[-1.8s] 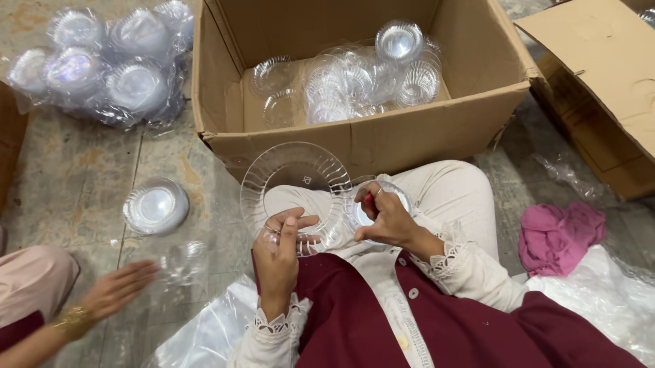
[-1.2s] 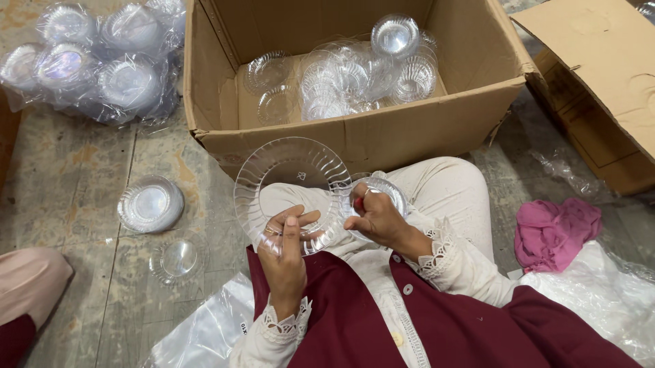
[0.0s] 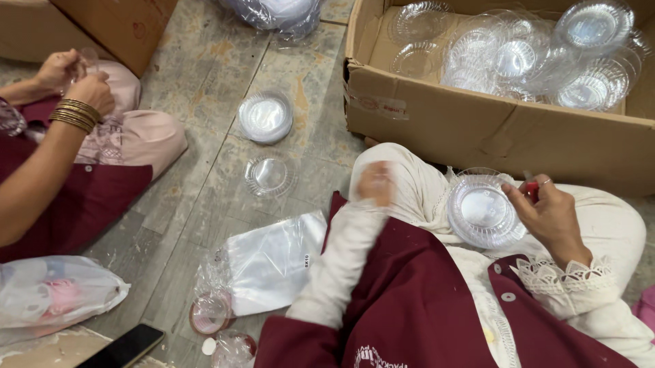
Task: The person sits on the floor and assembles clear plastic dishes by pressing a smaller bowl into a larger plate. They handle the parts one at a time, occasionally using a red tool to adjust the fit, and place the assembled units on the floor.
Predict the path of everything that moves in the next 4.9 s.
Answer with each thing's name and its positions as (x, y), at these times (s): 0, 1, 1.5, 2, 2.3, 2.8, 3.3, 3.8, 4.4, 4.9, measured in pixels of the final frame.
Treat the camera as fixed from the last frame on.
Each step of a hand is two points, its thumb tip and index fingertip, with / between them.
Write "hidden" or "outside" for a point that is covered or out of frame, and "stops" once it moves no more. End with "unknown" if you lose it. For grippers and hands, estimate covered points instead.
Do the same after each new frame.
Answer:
red-handled cutter: (530, 189) (611, 257) (645, 259) (596, 258) (584, 262) (572, 255) (590, 251) (577, 247) (553, 247) (552, 234)
clear fluted plastic plate: (485, 204) (521, 251) (536, 236) (523, 236) (518, 228) (518, 215) (527, 212) (523, 196) (509, 183) (506, 180)
left hand: (398, 172)/(382, 152) (489, 213)/(482, 212) (519, 246)/(521, 236) (516, 246)/(516, 237) (512, 239)/(514, 230) (511, 228)/(513, 220) (520, 229)/(521, 220) (517, 222)/(513, 207) (506, 220)/(508, 199) (495, 213)/(500, 194)
right hand: (507, 188)/(524, 194) (584, 252)/(570, 251) (640, 269)/(611, 238) (564, 302)/(580, 254) (558, 291)/(572, 264) (542, 278)/(565, 258) (560, 283)/(572, 243) (536, 271)/(567, 246) (526, 252)/(541, 237) (516, 248)/(541, 229)

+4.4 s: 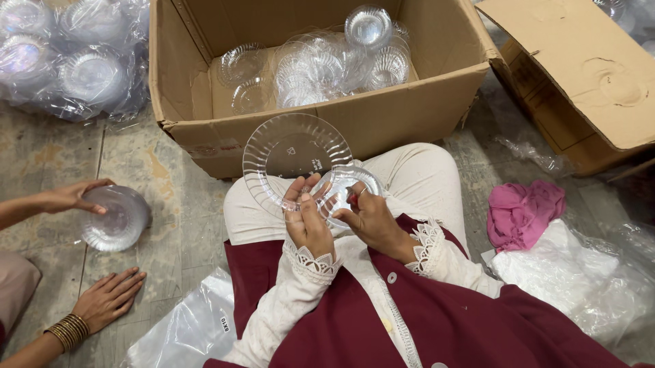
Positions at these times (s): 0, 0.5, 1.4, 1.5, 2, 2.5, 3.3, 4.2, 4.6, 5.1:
red-handled cutter: (354, 201) (352, 192) (368, 173) (381, 157) (353, 181) (350, 186) (347, 182) (339, 185) (334, 185) (324, 188)
clear fluted plastic plate: (298, 169) (300, 168) (305, 159) (316, 166) (294, 184) (290, 184) (287, 173) (281, 172) (279, 170) (273, 167)
left hand: (305, 198)/(305, 181) (300, 196)/(304, 179) (308, 186)/(315, 169) (290, 184)/(294, 163) (276, 192)/(286, 190) (276, 194)/(285, 191) (280, 189)/(287, 182) (277, 191)/(283, 181) (277, 190)/(283, 178) (276, 188)/(281, 172)
right hand: (333, 215)/(349, 198) (329, 216)/(349, 192) (351, 163)/(352, 168) (358, 156)/(360, 160) (337, 221)/(349, 179) (340, 220)/(349, 188) (327, 219)/(349, 186) (319, 216)/(336, 177) (315, 212)/(334, 177) (305, 210)/(326, 184)

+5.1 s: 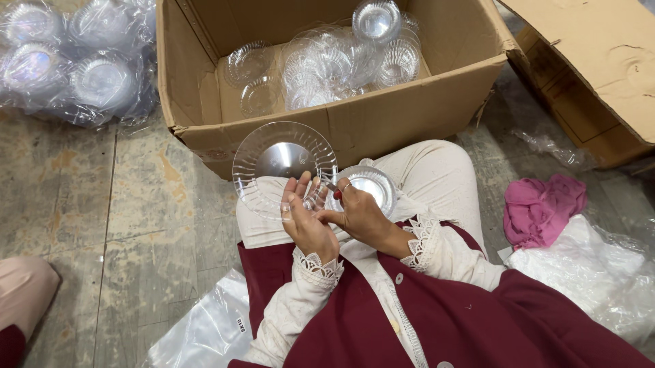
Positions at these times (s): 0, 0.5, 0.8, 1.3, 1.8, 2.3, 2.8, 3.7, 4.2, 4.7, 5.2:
red-handled cutter: (338, 194) (355, 175) (376, 151) (359, 182) (350, 199) (392, 160) (398, 166) (414, 147) (434, 144) (408, 161) (410, 161)
clear fluted plastic plate: (285, 172) (285, 166) (315, 169) (298, 182) (194, 186) (176, 236) (160, 279) stops
clear fluted plastic plate: hidden hidden hidden hidden hidden (357, 193) (363, 192) (363, 154) (378, 128) (336, 165) (337, 163)
left hand: (290, 196)/(294, 179) (296, 188)/(301, 168) (290, 192)/(301, 176) (289, 199)/(297, 191) (197, 197)/(201, 195) (193, 237)/(201, 232) (337, 180)/(333, 173) (326, 172)/(329, 166) (299, 173)/(286, 156) (308, 191)/(312, 178) (285, 181)/(301, 174)
right hand: (319, 217)/(339, 190) (335, 178)/(341, 180) (356, 155)/(360, 160) (343, 224)/(357, 183) (338, 215)/(348, 200) (378, 172)/(392, 163) (393, 174)/(400, 169) (396, 145)/(394, 150) (416, 133)/(417, 138) (395, 152)/(394, 160) (389, 160)/(386, 166)

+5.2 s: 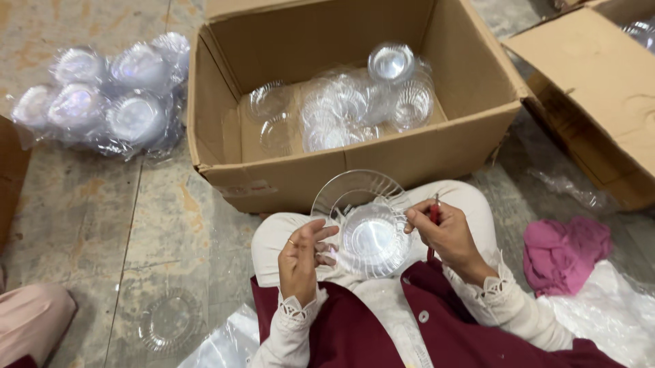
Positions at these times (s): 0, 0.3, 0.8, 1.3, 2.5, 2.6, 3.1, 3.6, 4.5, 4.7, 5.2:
red-handled cutter: (434, 215) (444, 219) (414, 218) (388, 191) (409, 236) (416, 237) (465, 240) (463, 240) (519, 222) (473, 225) (412, 210)
clear fluted plastic plate: (361, 220) (368, 210) (211, 239) (167, 298) (169, 329) stops
clear fluted plastic plate: hidden hidden hidden hidden (387, 255) (390, 257) (399, 251) (381, 261) (337, 241) (347, 242) (265, 244)
clear fluted plastic plate: hidden hidden hidden hidden hidden hidden (378, 223) (389, 231) (438, 194) (394, 210) (381, 237)
left hand: (306, 232)/(321, 224) (318, 238)/(322, 225) (190, 264)/(198, 259) (169, 304)/(175, 306) (359, 265)/(348, 253) (356, 269)/(344, 255) (359, 266)/(361, 244) (336, 257)/(356, 256) (283, 251)/(310, 231) (288, 250)/(318, 233) (248, 258)/(246, 249)
right hand: (412, 212)/(409, 218) (421, 213)/(418, 221) (397, 221)/(397, 216) (372, 196)/(381, 191) (408, 247)/(413, 236) (411, 247)/(417, 236) (441, 238)/(439, 234) (442, 234)/(442, 236) (498, 203)/(500, 205) (453, 211)/(457, 212) (396, 215)/(405, 203)

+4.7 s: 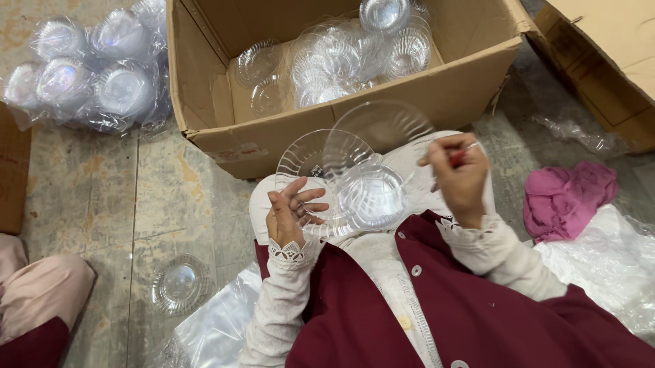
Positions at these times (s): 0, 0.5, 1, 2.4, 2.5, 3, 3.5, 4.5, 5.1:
red-handled cutter: (454, 158) (398, 153) (383, 157) (405, 155) (406, 157) (421, 140) (459, 80) (405, 101) (398, 109)
clear fluted plastic plate: (325, 182) (266, 192) (210, 238) (180, 277) stops
clear fluted plastic plate: (381, 155) (373, 186) (373, 186) (337, 160) (336, 162) (352, 154) (405, 54) stops
clear fluted plastic plate: hidden hidden hidden hidden hidden (368, 191) (367, 175) (326, 118) (329, 122)
left hand: (269, 194)/(303, 180) (236, 208)/(235, 200) (156, 243)/(164, 250) (294, 158)/(302, 162) (292, 162)/(302, 166) (305, 173)/(314, 170) (351, 169)/(336, 156) (312, 131)/(319, 125) (307, 131)/(316, 133)
right hand: (434, 146)/(439, 146) (382, 159)/(392, 147) (374, 176)/(384, 158) (387, 155)/(385, 164) (384, 153)/(382, 163) (397, 140)/(398, 147) (442, 54)/(442, 63) (404, 96)/(388, 96) (386, 153)/(393, 113)

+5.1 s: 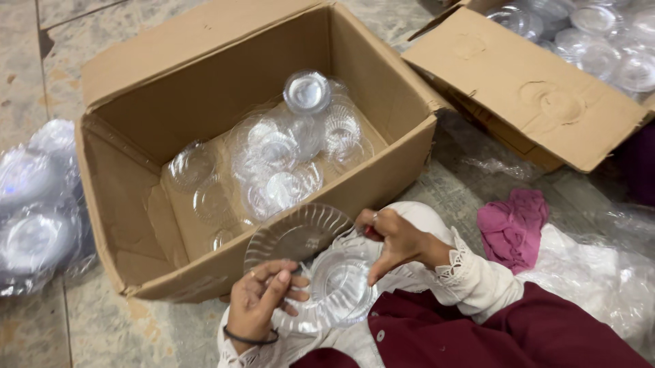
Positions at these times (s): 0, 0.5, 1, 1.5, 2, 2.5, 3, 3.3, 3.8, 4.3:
red-handled cutter: (370, 231) (356, 230) (362, 226) (360, 228) (357, 235) (356, 228) (357, 230) (352, 222) (349, 226) (350, 215)
clear fluted plastic plate: (305, 266) (297, 248) (303, 246) (301, 250) (297, 252) (295, 241) (297, 234) (293, 231) (290, 230) (170, 258)
left hand: (281, 278)/(291, 270) (273, 258)/(281, 253) (278, 252)/(285, 246) (277, 256)/(284, 249) (275, 261)/(281, 252) (276, 255)/(281, 245) (280, 250)/(284, 240) (278, 247)/(282, 238) (279, 246)/(280, 237) (171, 278)/(175, 275)
right hand: (373, 284)/(365, 234) (353, 261)/(356, 234) (360, 252)/(363, 231) (359, 265)/(361, 230) (351, 271)/(355, 239) (351, 265)/(349, 226) (348, 261)/(342, 223) (342, 260)/(351, 220) (334, 254)/(335, 221) (334, 235)/(346, 218)

